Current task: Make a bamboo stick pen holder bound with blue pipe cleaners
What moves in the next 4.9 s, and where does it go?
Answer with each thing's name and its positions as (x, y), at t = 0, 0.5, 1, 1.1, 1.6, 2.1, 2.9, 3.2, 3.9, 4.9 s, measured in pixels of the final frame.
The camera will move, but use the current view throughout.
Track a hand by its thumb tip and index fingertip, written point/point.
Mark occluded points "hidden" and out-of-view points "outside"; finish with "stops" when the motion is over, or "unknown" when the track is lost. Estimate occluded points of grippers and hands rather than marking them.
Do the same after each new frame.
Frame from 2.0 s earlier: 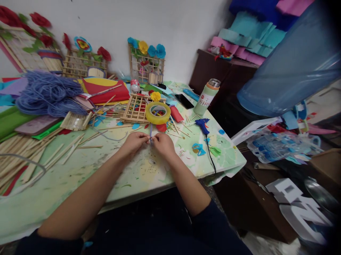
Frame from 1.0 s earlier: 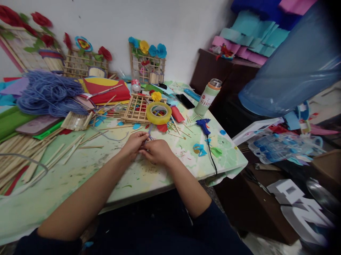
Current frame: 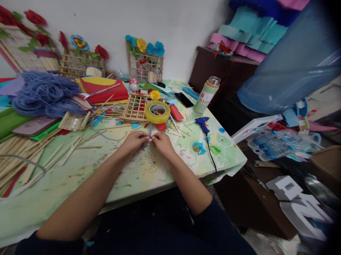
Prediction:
left hand: (151, 139)/(151, 138) (150, 138)/(151, 138) (148, 137)/(150, 137) (149, 137)/(150, 138) (145, 136)/(147, 139) (153, 140)/(156, 142) (150, 132)/(152, 134) (152, 138)/(151, 142) (152, 137)/(151, 138) (153, 138)/(151, 138)

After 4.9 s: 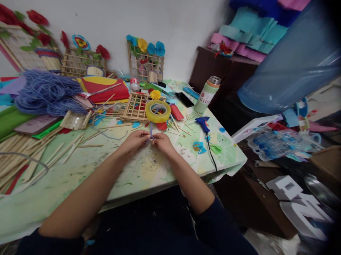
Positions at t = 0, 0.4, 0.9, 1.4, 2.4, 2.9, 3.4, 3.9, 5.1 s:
left hand: (154, 137)/(152, 137) (153, 138)/(152, 138) (148, 137)/(148, 140) (155, 142)/(152, 145) (155, 135)/(154, 140) (153, 137)/(152, 139) (155, 136)/(152, 139) (155, 136)/(151, 138) (148, 138)/(147, 142)
right hand: (154, 141)/(149, 141) (152, 137)/(151, 141) (154, 137)/(153, 141) (156, 136)/(154, 138) (154, 135)/(154, 139) (156, 136)/(154, 138) (151, 146)/(148, 145) (154, 137)/(154, 133) (153, 139)/(151, 141)

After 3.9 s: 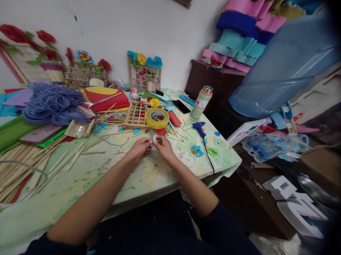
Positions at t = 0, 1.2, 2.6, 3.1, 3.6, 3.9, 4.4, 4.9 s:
left hand: (156, 142)/(152, 143) (149, 144)/(148, 147) (155, 142)/(157, 143) (153, 143)/(154, 144) (155, 144)/(154, 145) stops
right hand: (155, 143)/(155, 139) (154, 144)/(152, 147) (156, 141)/(155, 142) (154, 142)/(154, 144) (157, 142)/(155, 143) (155, 148)/(152, 145) (152, 149)/(150, 147) (157, 143)/(157, 149)

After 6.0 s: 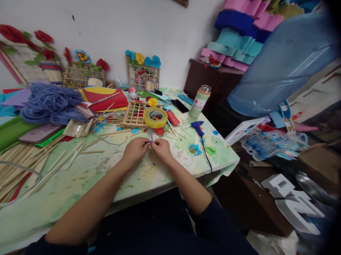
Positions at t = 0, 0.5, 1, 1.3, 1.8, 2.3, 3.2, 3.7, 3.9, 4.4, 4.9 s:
left hand: (150, 143)/(152, 144) (153, 148)/(151, 151) (156, 152)/(156, 152) (154, 139)/(155, 143) (156, 144)/(154, 143) (156, 145)/(154, 144) (156, 142)/(152, 142) (155, 145)/(153, 144) (154, 145)/(154, 144) (150, 144)/(149, 146) (151, 144)/(150, 146)

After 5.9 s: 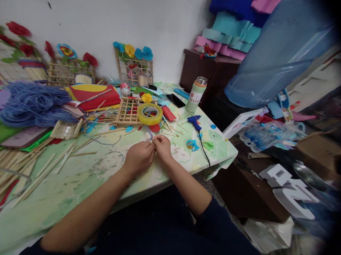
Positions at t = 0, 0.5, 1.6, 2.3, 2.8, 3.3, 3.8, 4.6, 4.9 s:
small bamboo stick piece with blue pipe cleaner: (152, 138) (150, 139) (149, 141) (149, 141) (150, 142) (149, 142) (148, 140) (147, 144) (149, 143)
left hand: (152, 149)/(152, 149) (152, 140)/(152, 141) (150, 142)/(149, 144) (151, 141)/(149, 142) (151, 141)/(150, 142) (151, 141)/(149, 145) (151, 143)/(149, 145) (147, 145)/(146, 148) (149, 145)/(150, 147)
right hand: (153, 138)/(153, 139) (151, 139)/(150, 141) (151, 146)/(148, 146) (149, 148)/(149, 145) (151, 142)/(150, 146) (150, 143)/(149, 145) (148, 141)/(149, 145) (149, 145)/(149, 147) (150, 143)/(150, 146)

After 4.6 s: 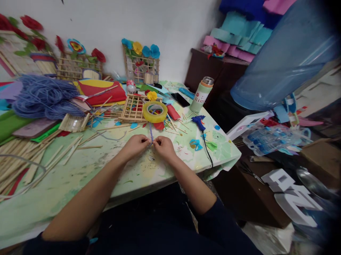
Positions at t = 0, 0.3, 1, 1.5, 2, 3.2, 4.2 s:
left hand: (152, 142)/(150, 145) (153, 142)/(154, 144) (155, 143)/(154, 144) (154, 139)/(154, 139) (156, 140)/(155, 140) (157, 142)/(155, 143) (157, 142)/(155, 139)

